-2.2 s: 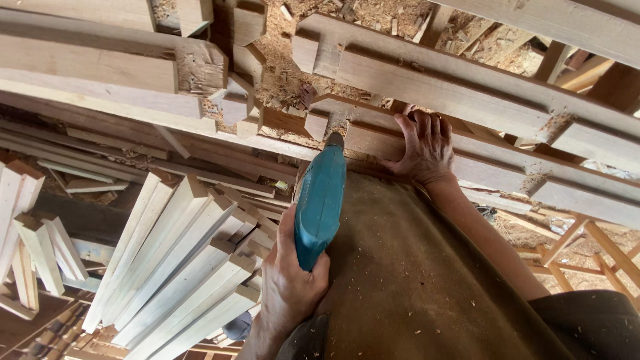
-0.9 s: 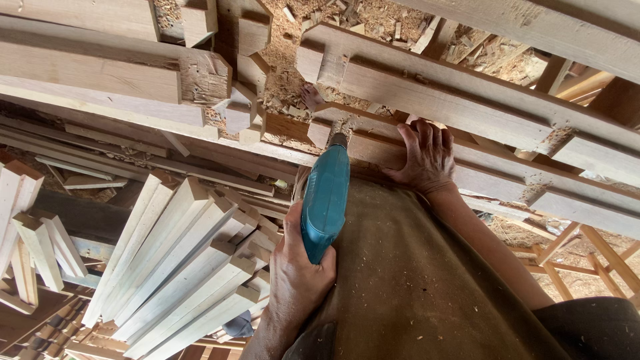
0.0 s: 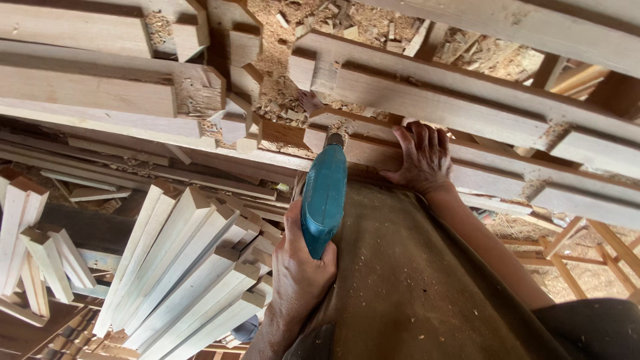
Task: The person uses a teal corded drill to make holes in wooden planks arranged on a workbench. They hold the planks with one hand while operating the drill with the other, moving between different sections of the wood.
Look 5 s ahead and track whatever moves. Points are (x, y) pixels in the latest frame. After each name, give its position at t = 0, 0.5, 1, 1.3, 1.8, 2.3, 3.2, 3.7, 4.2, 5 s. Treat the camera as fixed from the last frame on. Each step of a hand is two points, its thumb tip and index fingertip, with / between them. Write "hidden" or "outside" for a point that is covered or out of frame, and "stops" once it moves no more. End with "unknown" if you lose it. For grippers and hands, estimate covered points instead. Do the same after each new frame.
teal corded drill: (324, 198) (320, 220) (323, 214) (326, 207) (328, 196) (333, 197) (274, 225) (308, 208) (343, 182) (366, 158)
left hand: (326, 242)/(300, 196) (322, 267)/(291, 221) (324, 259)/(296, 215) (325, 249)/(300, 206) (327, 237)/(304, 194) (337, 233)/(313, 195) (265, 266)/(239, 223) (294, 234)/(285, 198) (323, 211)/(322, 171) (339, 186)/(337, 139)
right hand: (379, 176)/(399, 126) (379, 174)/(398, 126) (380, 176)/(401, 128) (378, 176)/(400, 127) (381, 178)/(400, 128) (380, 178)/(401, 129) (383, 135)/(414, 91) (412, 130)/(448, 71) (423, 133)/(465, 78) (419, 132)/(463, 74)

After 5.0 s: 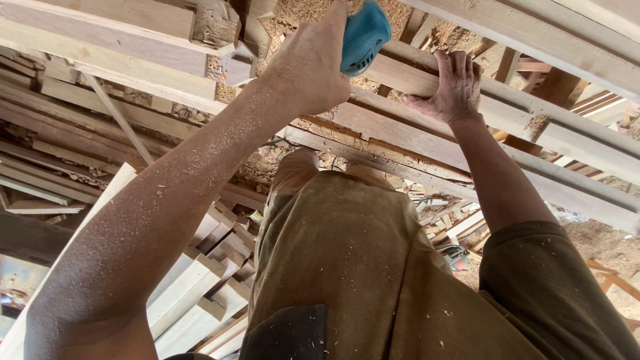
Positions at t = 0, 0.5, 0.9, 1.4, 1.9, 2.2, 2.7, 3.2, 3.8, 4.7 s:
teal corded drill: (364, 38) (368, 39) (369, 40) (372, 40) (367, 41) (368, 39) (363, 45) (360, 45) (363, 47) (361, 52)
left hand: (336, 75)/(341, 13) (339, 81)/(344, 8) (341, 78)/(346, 8) (342, 76)/(349, 15) (339, 76)/(349, 19) (342, 71)/outside (339, 75)/(352, 6) (336, 77)/(344, 28) (335, 81)/(344, 33) (337, 85)/(347, 39)

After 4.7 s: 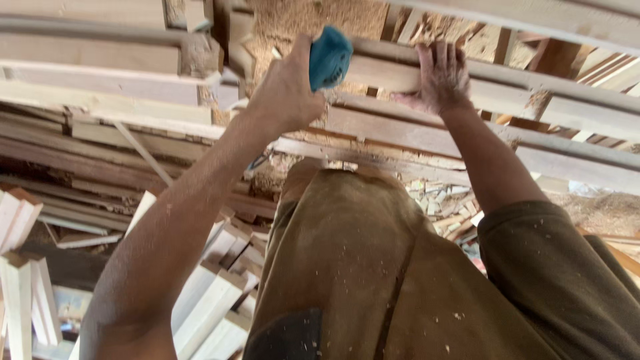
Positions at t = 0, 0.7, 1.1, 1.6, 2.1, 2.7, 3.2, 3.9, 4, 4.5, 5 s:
teal corded drill: (329, 59) (317, 43) (320, 45) (327, 47) (331, 49) (333, 51) (330, 56) (327, 58) (328, 58) (329, 55) (327, 62)
left hand: (311, 94)/(313, 49) (299, 77)/(305, 5) (303, 78)/(307, 6) (308, 79)/(310, 11) (313, 88)/(309, 26) (311, 91)/(310, 37) (311, 90)/(313, 26) (307, 91)/(310, 22) (310, 89)/(313, 20) (311, 90)/(309, 38) (312, 94)/(309, 52)
right hand: (392, 105)/(418, 43) (392, 104)/(418, 46) (393, 105)/(419, 46) (391, 107)/(417, 45) (393, 112)/(415, 53) (391, 115)/(413, 58) (391, 114)/(417, 58) (391, 112)/(415, 57) (391, 112)/(415, 56) (389, 113)/(415, 59) (390, 115)/(415, 62)

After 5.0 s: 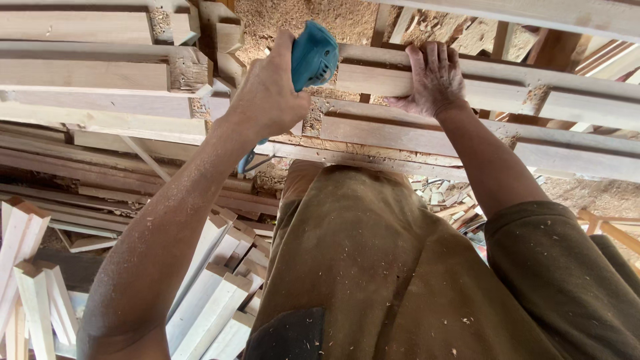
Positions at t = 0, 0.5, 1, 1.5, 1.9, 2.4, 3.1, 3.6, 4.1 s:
teal corded drill: (313, 57) (308, 56) (188, 120) (225, 222) (261, 202) (561, 178) outside (495, 139) (514, 131)
left hand: (299, 93)/(294, 47) (294, 95)/(291, 46) (189, 175)/(159, 130) (239, 260)/(211, 228) (271, 245)/(243, 201) (524, 210)/(559, 164) (624, 201)/outside (467, 182)/(478, 125) (480, 173)/(491, 116)
right hand: (387, 106)/(410, 47) (388, 104)/(410, 47) (393, 95)/(410, 38) (356, 73)/(382, 3) (369, 73)/(401, 23) outside outside outside outside

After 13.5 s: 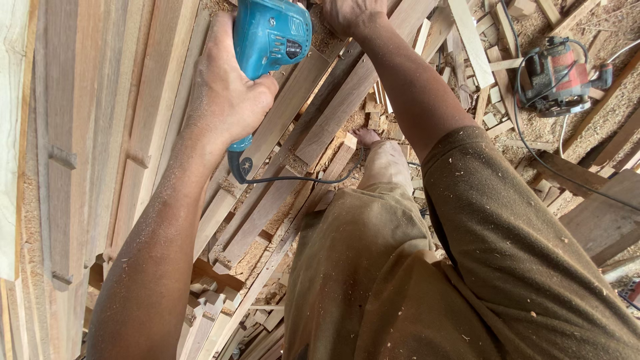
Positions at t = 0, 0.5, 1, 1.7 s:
teal corded drill: (270, 38) (276, 36) (276, 27) (272, 25)
left hand: (266, 79)/(241, 20) (274, 75)/(252, 27) (275, 69)/(252, 20) (271, 67)/(236, 7)

